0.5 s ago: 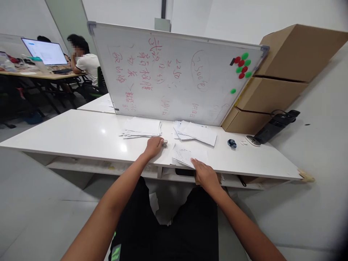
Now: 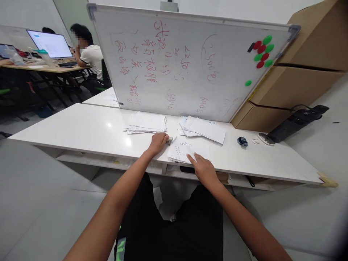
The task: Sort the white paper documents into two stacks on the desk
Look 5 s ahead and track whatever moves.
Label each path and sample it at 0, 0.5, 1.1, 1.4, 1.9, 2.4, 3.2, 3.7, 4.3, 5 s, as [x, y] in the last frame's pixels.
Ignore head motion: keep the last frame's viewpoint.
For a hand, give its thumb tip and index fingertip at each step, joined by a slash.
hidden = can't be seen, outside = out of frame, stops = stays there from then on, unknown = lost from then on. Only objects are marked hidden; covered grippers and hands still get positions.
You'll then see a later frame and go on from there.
white paper bundle with handwriting: [188, 152] [186, 149] [181, 148] [180, 148] [178, 148] [174, 150] [174, 150] [174, 150] [183, 152] [210, 120]
left hand: [167, 136]/[168, 139] [168, 136]/[169, 140] [160, 132]/[162, 132] [161, 134]/[161, 133] [161, 134]/[162, 134] [161, 134]/[163, 134] [161, 135]/[163, 134] [161, 134]/[163, 134] [169, 139]/[167, 137] [169, 139]/[167, 138]
right hand: [198, 164]/[188, 156] [194, 158]/[185, 151] [188, 157]/[180, 149] [187, 157]/[179, 149] [184, 158]/[178, 151] [162, 125]/[165, 121] [165, 127]/[170, 123] [170, 134]/[169, 128] [180, 166]/[179, 152] [205, 141]/[207, 133]

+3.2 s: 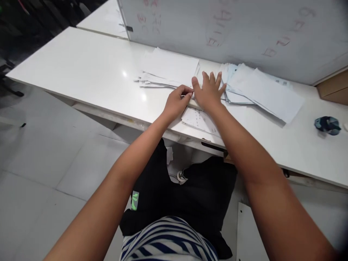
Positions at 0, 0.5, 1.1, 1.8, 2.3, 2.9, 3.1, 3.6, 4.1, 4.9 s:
beige stapler: [196, 104] [194, 101] [196, 100] [196, 101] [193, 103] [190, 105] [191, 96] [187, 96] [182, 95] [182, 95]
white paper bundle with handwriting: [202, 122] [202, 122] [216, 125] [336, 67] [159, 61] [163, 68] [171, 65] stops
left hand: [188, 94]/[191, 92] [189, 92]/[191, 93] [201, 103]/[197, 98] [201, 103]/[197, 100] unknown
right hand: [196, 80]/[204, 74] [208, 95]/[207, 82] [207, 144]/[212, 124] [296, 122]/[312, 105] [157, 72]/[158, 64] [153, 66]/[158, 60] [245, 87]/[246, 73] [261, 109]/[259, 93] [261, 104]/[265, 91] [259, 102]/[259, 96]

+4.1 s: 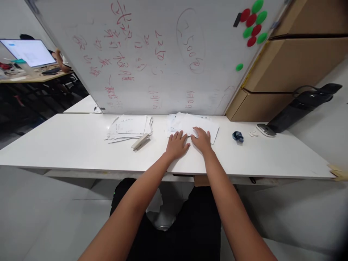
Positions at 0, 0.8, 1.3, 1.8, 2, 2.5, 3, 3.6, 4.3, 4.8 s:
right hand: [193, 137]/[192, 129] [192, 136]/[191, 132] [192, 135]/[191, 132] [192, 135]/[191, 132] [192, 135]/[191, 132] [193, 134]/[191, 132] [198, 132]/[196, 132] [197, 133]/[196, 133] [199, 140]/[195, 134] [204, 139]/[201, 132]

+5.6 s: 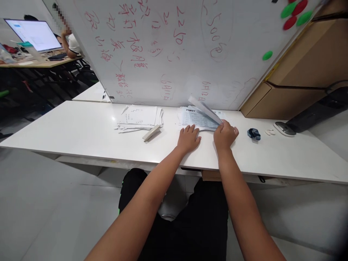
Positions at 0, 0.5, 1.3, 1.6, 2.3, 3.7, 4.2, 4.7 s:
white paper bundle with blank back: [209, 113] [199, 121] [186, 147] [194, 120] [187, 136] [191, 161] [190, 154] [190, 151]
left hand: [200, 137]/[198, 129] [184, 123]/[182, 122] [175, 135]/[166, 144] [177, 138]/[179, 135] [176, 143]/[166, 122] [173, 162]/[177, 158] [163, 147]/[170, 148] [164, 142]/[167, 145]
right hand: [222, 126]/[220, 121] [215, 137]/[213, 130] [203, 145]/[199, 145] [210, 144]/[208, 134] [196, 140]/[199, 131] [211, 175]/[228, 156] [207, 157]/[205, 153] [205, 156]/[205, 151]

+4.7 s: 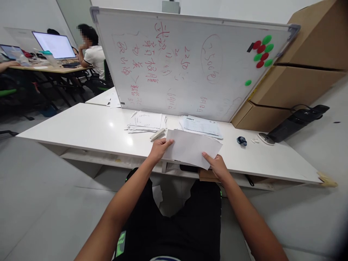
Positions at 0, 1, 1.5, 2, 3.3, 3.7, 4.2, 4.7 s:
beige stapler: [158, 135] [162, 140] [164, 139] [167, 137] [164, 139] [164, 140] [161, 140] [161, 138]
white paper bundle with blank back: [192, 149] [188, 151] [186, 151] [183, 152] [206, 157] [204, 158] [173, 126] [147, 121]
left hand: [172, 139]/[173, 143] [164, 141]/[160, 142] [169, 127]/[169, 130] [175, 133]/[173, 131] [165, 142]/[165, 139] [164, 143]/[164, 140] [162, 142]/[164, 138] [160, 142]/[163, 138]
right hand: [203, 153]/[203, 151] [198, 151]/[200, 149] [195, 151]/[196, 149] [193, 150]/[194, 148] [223, 158]/[222, 156] [220, 158]/[219, 156] [184, 125]/[184, 125] [155, 115]/[158, 115]

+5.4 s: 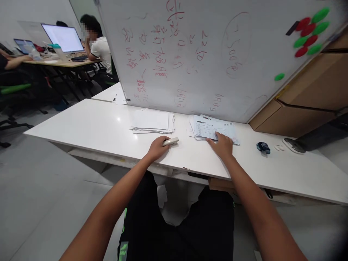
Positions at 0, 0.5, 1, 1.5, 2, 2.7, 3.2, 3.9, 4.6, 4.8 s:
pale blue PONY printed forms: [215, 130] [220, 130] [220, 130] [220, 130] [220, 130] [189, 180] [194, 185] [203, 161] stops
left hand: [169, 145]/[171, 141] [169, 145]/[171, 141] [170, 145]/[171, 141] [170, 145]/[171, 141] [169, 144]/[171, 140] [173, 175]/[175, 179] [171, 174]/[173, 178] [184, 152]/[179, 156] stops
right hand: [208, 139]/[215, 132] [217, 137]/[214, 135] [218, 137]/[215, 138] [216, 138]/[214, 140] [216, 137]/[214, 138] [194, 194]/[188, 186] [217, 192]/[217, 188] [222, 159]/[220, 159] [224, 140]/[221, 136] [224, 139]/[222, 136]

